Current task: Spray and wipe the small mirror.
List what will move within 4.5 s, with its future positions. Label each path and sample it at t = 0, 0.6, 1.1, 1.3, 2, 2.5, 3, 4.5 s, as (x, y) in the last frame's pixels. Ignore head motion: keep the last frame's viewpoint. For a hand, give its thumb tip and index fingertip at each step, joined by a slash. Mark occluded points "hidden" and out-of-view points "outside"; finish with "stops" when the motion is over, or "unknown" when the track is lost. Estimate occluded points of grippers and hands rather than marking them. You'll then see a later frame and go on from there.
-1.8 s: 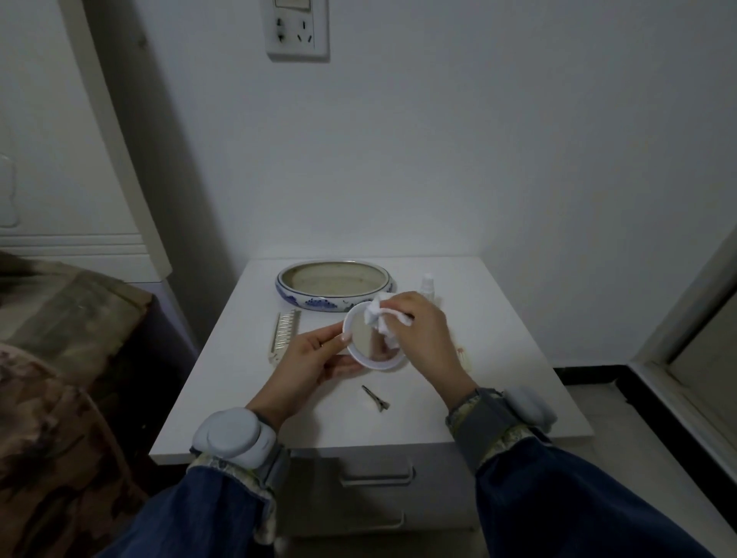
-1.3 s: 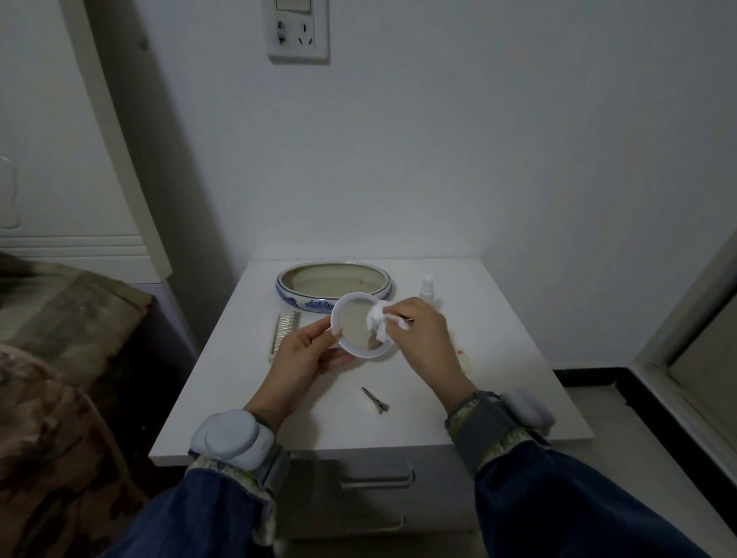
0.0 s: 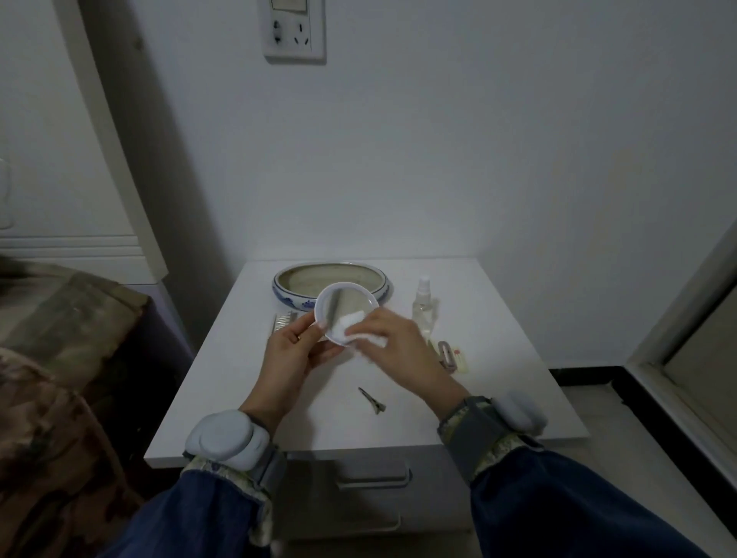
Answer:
small round white mirror: (347, 314) (354, 323) (369, 337) (369, 343) (360, 320) (355, 321) (361, 336) (350, 328)
crumpled white tissue: (355, 329) (369, 320) (395, 315) (351, 324) (404, 325) (398, 320) (366, 315) (382, 317)
left hand: (327, 321)/(337, 306) (333, 327)/(343, 310) (344, 337)/(356, 321) (347, 337)/(361, 325) (334, 332)/(348, 314) (338, 328)/(344, 327) (347, 333)/(352, 338) (334, 325)/(338, 343)
right hand: (354, 338)/(345, 329) (377, 315)/(370, 308) (399, 306)/(395, 301) (363, 328)/(351, 325) (395, 308)/(387, 308) (391, 303)/(384, 309) (365, 317)/(355, 308) (375, 319)/(368, 313)

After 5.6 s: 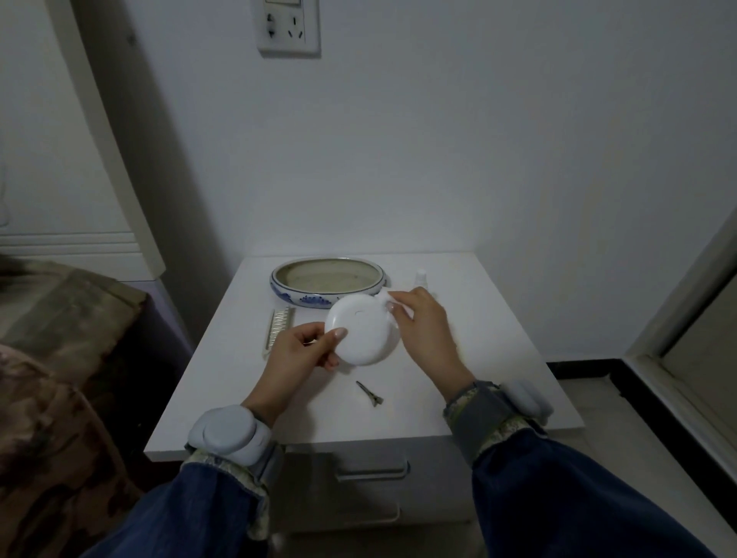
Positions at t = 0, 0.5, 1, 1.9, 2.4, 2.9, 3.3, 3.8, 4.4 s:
small round white mirror: (359, 329) (358, 331) (344, 316) (343, 308) (329, 296) (345, 301) (352, 331) (345, 315) (350, 309)
crumpled white tissue: (391, 303) (375, 300) (360, 311) (400, 310) (369, 335) (380, 334) (391, 335) (384, 328) (390, 334)
left hand: (341, 329)/(347, 336) (342, 330)/(348, 335) (327, 319)/(333, 336) (323, 316)/(334, 324) (316, 310)/(329, 308) (337, 319)/(346, 325) (328, 314)/(338, 317) (317, 307)/(328, 326) (331, 317)/(338, 325)
right hand: (392, 300)/(386, 289) (379, 306)/(368, 290) (365, 320)/(354, 310) (396, 292)/(392, 293) (363, 310)/(357, 308) (369, 305)/(366, 303) (371, 313)/(366, 305) (370, 303)/(366, 304) (373, 304)/(371, 305)

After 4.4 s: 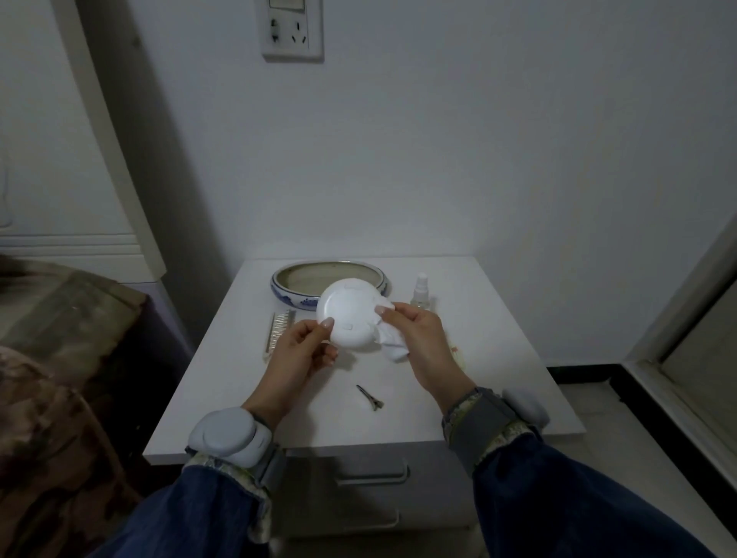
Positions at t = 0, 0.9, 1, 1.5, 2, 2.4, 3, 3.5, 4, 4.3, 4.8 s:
small round white mirror: (351, 312) (337, 309) (337, 307) (357, 320) (356, 328) (346, 312) (351, 328) (343, 308) (361, 326) (365, 338) (344, 312)
crumpled white tissue: (390, 337) (380, 336) (379, 339) (397, 334) (388, 326) (382, 330) (387, 320) (386, 319) (383, 305) (355, 314) (374, 309)
left hand: (331, 320)/(338, 328) (320, 310)/(330, 316) (322, 310)/(333, 312) (325, 311)/(333, 314) (329, 316)/(338, 326) (322, 314)/(334, 318) (333, 318)/(338, 334) (326, 315)/(335, 311) (347, 330)/(355, 327) (352, 338)/(361, 334) (326, 316)/(338, 319)
right hand: (374, 308)/(372, 308) (364, 312)/(362, 320) (364, 315)/(365, 325) (379, 308)/(376, 315) (373, 307)/(373, 317) (366, 311)/(365, 326) (373, 307)/(380, 326) (374, 310)/(375, 299) (378, 304)/(371, 287) (361, 317)/(344, 307) (370, 311)/(358, 300)

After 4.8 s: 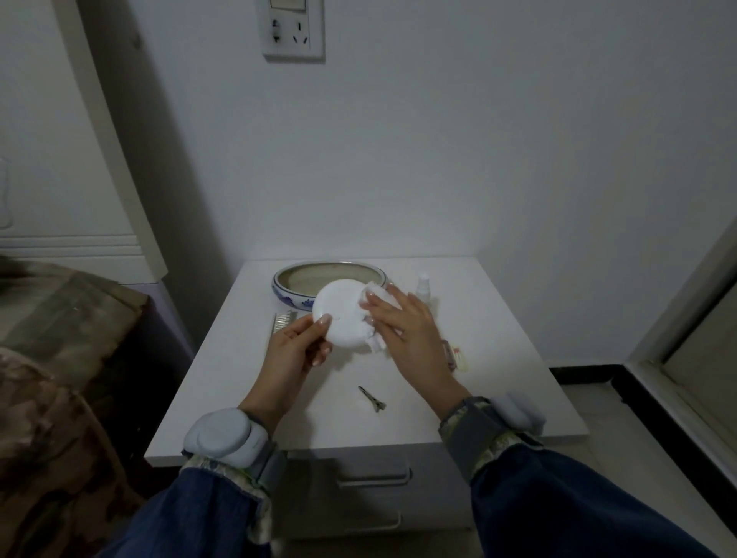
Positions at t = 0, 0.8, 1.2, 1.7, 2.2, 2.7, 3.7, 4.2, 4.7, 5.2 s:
small round white mirror: (346, 313) (341, 314) (339, 318) (356, 325) (368, 327) (357, 326) (375, 341) (366, 333) stops
crumpled white tissue: (375, 311) (353, 341) (365, 318) (374, 318) (385, 313) (358, 319) (390, 317) (361, 315) (363, 316) (377, 310)
left hand: (328, 317)/(339, 321) (321, 316)/(333, 320) (315, 318)/(330, 313) (324, 310)/(341, 331) (344, 332)/(355, 316) (335, 326)/(350, 318) (353, 341)/(365, 329) (345, 333)/(358, 320) stops
right hand: (371, 312)/(359, 301) (357, 331)/(339, 323) (371, 323)/(362, 301) (377, 315)/(375, 323) (394, 309)/(383, 291) (366, 332)/(356, 323) (389, 313)/(386, 300) (365, 330)/(346, 310) (365, 326)/(350, 308) (382, 316)/(372, 298)

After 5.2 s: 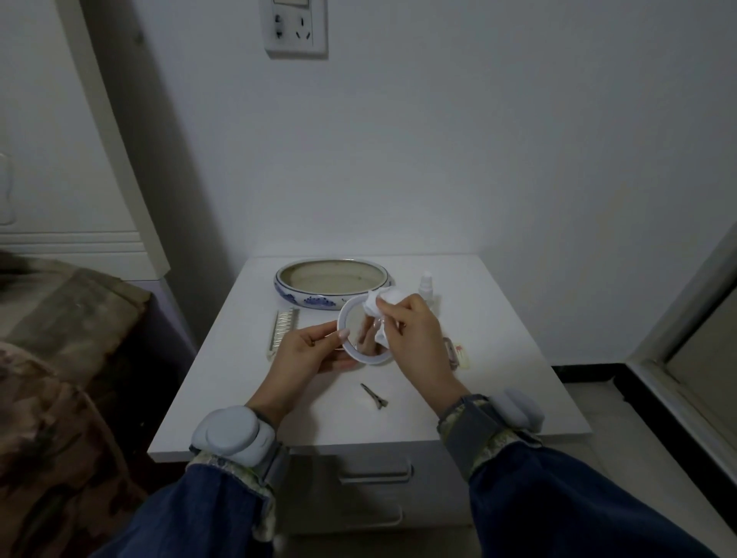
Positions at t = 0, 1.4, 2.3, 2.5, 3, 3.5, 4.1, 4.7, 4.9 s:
small round white mirror: (370, 329) (353, 315) (372, 337) (367, 335) (362, 331) (345, 320) (356, 329) (326, 304) (348, 315)
crumpled white tissue: (380, 307) (377, 307) (376, 307) (364, 318) (364, 317) (351, 332) (359, 323) (388, 310) (380, 307)
left hand: (347, 330)/(357, 317) (330, 319)/(338, 306) (350, 331)/(363, 323) (346, 329)/(359, 322) (341, 327)/(353, 322) (325, 320)/(336, 317) (334, 325)/(344, 318) (304, 310)/(312, 304) (324, 316)/(333, 308)
right hand: (384, 312)/(375, 294) (382, 317)/(370, 301) (377, 315)/(366, 298) (368, 326)/(353, 315) (376, 325)/(360, 316) (368, 337)/(348, 335) (375, 329)/(357, 323) (398, 314)/(385, 298) (392, 310)/(383, 291)

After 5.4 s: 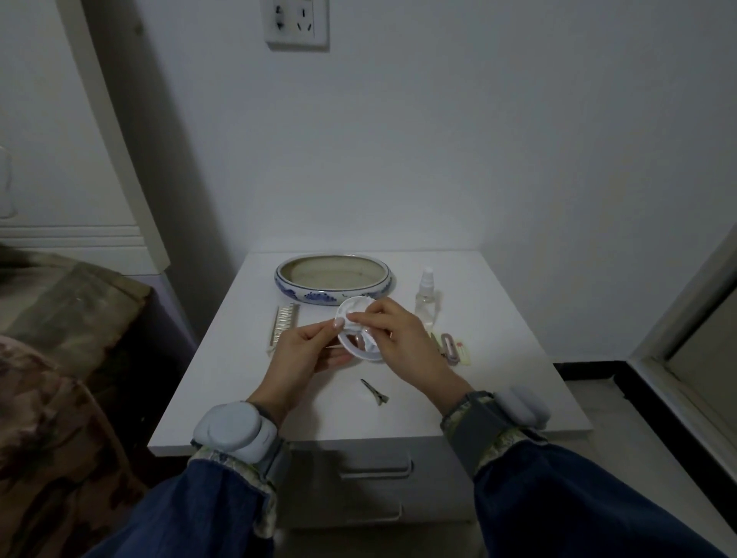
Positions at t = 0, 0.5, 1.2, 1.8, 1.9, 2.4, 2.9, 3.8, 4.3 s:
small round white mirror: (366, 329) (346, 313) (354, 320) (344, 317) (348, 319) (361, 318) (346, 297) (371, 331) (373, 336)
crumpled white tissue: (352, 316) (365, 314) (361, 320) (349, 331) (351, 328) (410, 293) (407, 293) (383, 300) (374, 307)
left hand: (342, 320)/(356, 319) (323, 313)/(332, 308) (333, 317)/(345, 314) (324, 316)/(334, 312) (327, 318)/(337, 316) (334, 317)/(342, 306) (318, 305)/(327, 291) (346, 326)/(356, 316) (350, 328)/(362, 318)
right hand: (370, 319)/(348, 313) (382, 321)/(363, 313) (378, 324)/(360, 318) (360, 337)/(342, 333) (365, 334)/(346, 330) (415, 303)/(403, 288) (412, 295)/(405, 278) (387, 311)/(378, 298) (382, 316)/(366, 301)

